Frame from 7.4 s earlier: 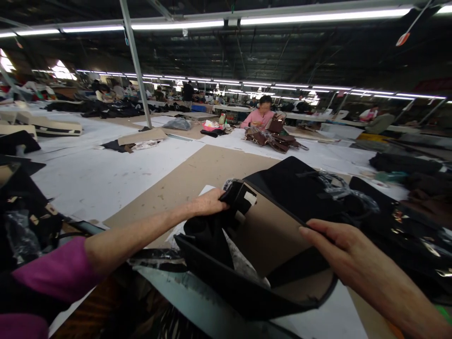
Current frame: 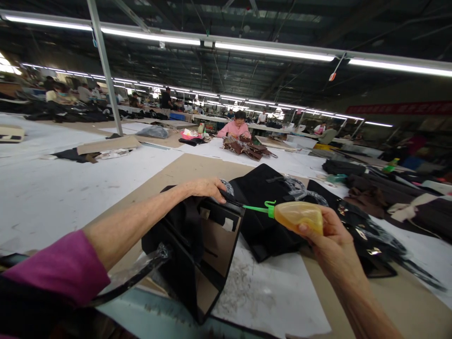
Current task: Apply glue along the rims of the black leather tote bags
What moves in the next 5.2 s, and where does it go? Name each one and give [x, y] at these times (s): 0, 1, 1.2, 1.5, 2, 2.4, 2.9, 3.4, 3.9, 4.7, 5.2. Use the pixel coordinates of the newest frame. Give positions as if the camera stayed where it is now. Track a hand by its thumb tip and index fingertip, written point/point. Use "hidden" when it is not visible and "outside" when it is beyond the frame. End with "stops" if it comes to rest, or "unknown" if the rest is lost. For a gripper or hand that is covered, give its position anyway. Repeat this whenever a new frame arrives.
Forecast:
black leather tote bag with tan interior: [194, 250] [196, 250] [197, 248] [199, 247] [200, 245] [198, 249] [186, 269] [166, 303] [166, 305] [169, 303] [173, 295]
yellow glue bottle with green nozzle: [297, 218] [291, 237] [286, 247] [279, 261] [267, 278] [264, 289] [258, 307] [254, 320] [254, 330] outside outside
left hand: [224, 204]/[227, 203] [226, 206]/[228, 206] [228, 207]/[228, 207] [228, 207]/[227, 207] [228, 207]/[229, 207] [224, 211]/[224, 211] [217, 221]/[213, 222] [207, 239]/[206, 239] stops
right hand: [301, 222]/[307, 208] [293, 243]/[300, 229] [288, 253]/[295, 238] [279, 269]/[288, 251] [265, 287]/[272, 268] [264, 294]/[268, 279] [261, 311]/[263, 295] [258, 318]/[258, 304] [257, 327]/[256, 309] outside outside

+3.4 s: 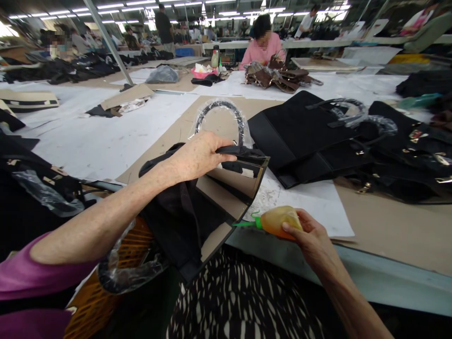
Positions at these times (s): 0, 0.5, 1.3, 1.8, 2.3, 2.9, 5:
black leather tote bag with tan interior: [203, 205] [204, 207] [205, 206] [208, 202] [209, 202] [209, 199] [213, 160]
yellow glue bottle with green nozzle: [280, 223] [279, 229] [269, 243] [263, 253] [267, 253] [277, 257] hidden
left hand: [234, 160]/[233, 162] [233, 161]/[230, 164] [233, 158]/[231, 163] [234, 159]/[230, 163] [234, 159]/[231, 164] [235, 158]/[232, 163] [239, 213]/[247, 207]
right hand: [284, 222]/[284, 214] [283, 226]/[281, 217] [273, 243]/[268, 232] [267, 253]/[262, 239] [270, 252]/[263, 237] [278, 266]/[281, 239] unknown

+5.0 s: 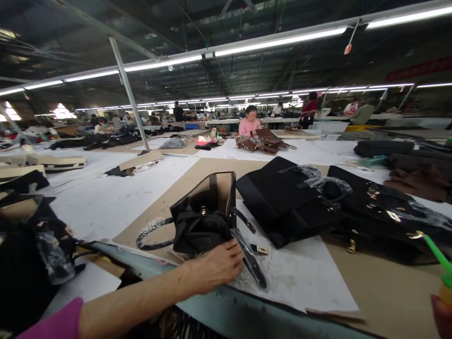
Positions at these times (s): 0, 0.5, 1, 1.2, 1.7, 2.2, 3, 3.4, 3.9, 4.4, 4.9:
black leather tote bag with tan interior: [205, 218] [203, 236] [222, 242] [219, 241] [223, 241] [231, 241] [237, 230] [239, 234] [238, 237] [202, 232] [196, 239]
yellow glue bottle with green nozzle: hidden hidden hidden [354, 213] [259, 177] [261, 181] [265, 182] [265, 185] [290, 190] [318, 215] [300, 207]
left hand: [229, 278]/[236, 270] [241, 215]/[231, 209] [204, 217]/[209, 221] [201, 221]/[204, 223] [223, 210]/[210, 206] [194, 199]/[198, 198] [216, 197]/[214, 189] [214, 204]/[211, 202] [209, 194]/[208, 194] [218, 183]/[217, 182] [222, 203]/[225, 200]

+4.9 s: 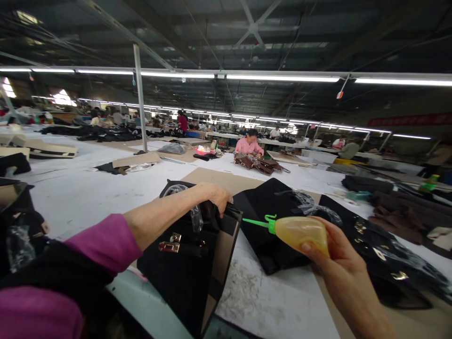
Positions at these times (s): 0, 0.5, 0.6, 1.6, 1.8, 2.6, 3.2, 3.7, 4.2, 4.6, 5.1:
black leather tote bag with tan interior: [189, 254] [189, 253] [189, 254] [193, 252] [192, 253] [194, 249] [195, 246] [185, 226] [178, 224] [175, 235] [174, 242]
yellow glue bottle with green nozzle: [300, 234] [287, 223] [288, 223] [287, 240] [283, 244] [272, 278] [263, 301] [273, 296] [263, 278] [253, 265] [251, 260]
left hand: [221, 219]/[223, 215] [220, 218]/[224, 216] [220, 218]/[223, 216] [221, 220]/[227, 221] [221, 219]/[226, 221] [223, 221]/[226, 219] [222, 220]/[226, 218] [213, 201]/[209, 196] [206, 222]/[206, 221] [202, 234]/[201, 231] [199, 240]/[201, 235]
right hand: [301, 241]/[310, 221] [288, 230]/[298, 213] [288, 230]/[299, 213] [287, 248]/[297, 229] [284, 251]/[292, 231] [271, 287]/[279, 265] [264, 309]/[270, 286] [277, 296]/[276, 283] [266, 280]/[270, 266] [254, 268]/[260, 254] [250, 262]/[256, 250]

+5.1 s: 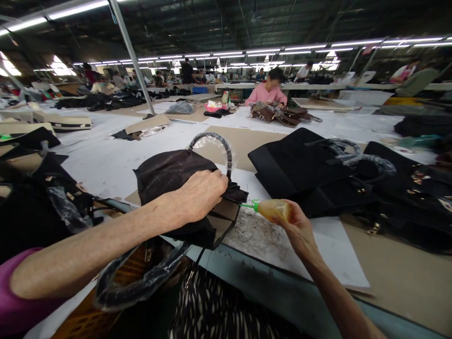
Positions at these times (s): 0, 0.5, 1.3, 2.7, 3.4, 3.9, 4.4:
black leather tote bag with tan interior: [191, 198] [186, 204] [184, 212] [184, 215] stops
yellow glue bottle with green nozzle: [274, 211] [271, 220] [270, 228] [269, 230] [265, 251] [273, 257] [270, 258]
left hand: [217, 195]/[218, 190] [215, 203]/[216, 196] [207, 218]/[211, 208] [207, 220]/[211, 209] [206, 220]/[211, 209] [209, 220]/[211, 209] [210, 221]/[211, 208]
right hand: [273, 213]/[279, 202] [271, 223]/[275, 210] [274, 228]/[274, 218] [270, 231]/[273, 221] [268, 254]/[264, 239] [275, 258]/[268, 243] [273, 255]/[266, 243]

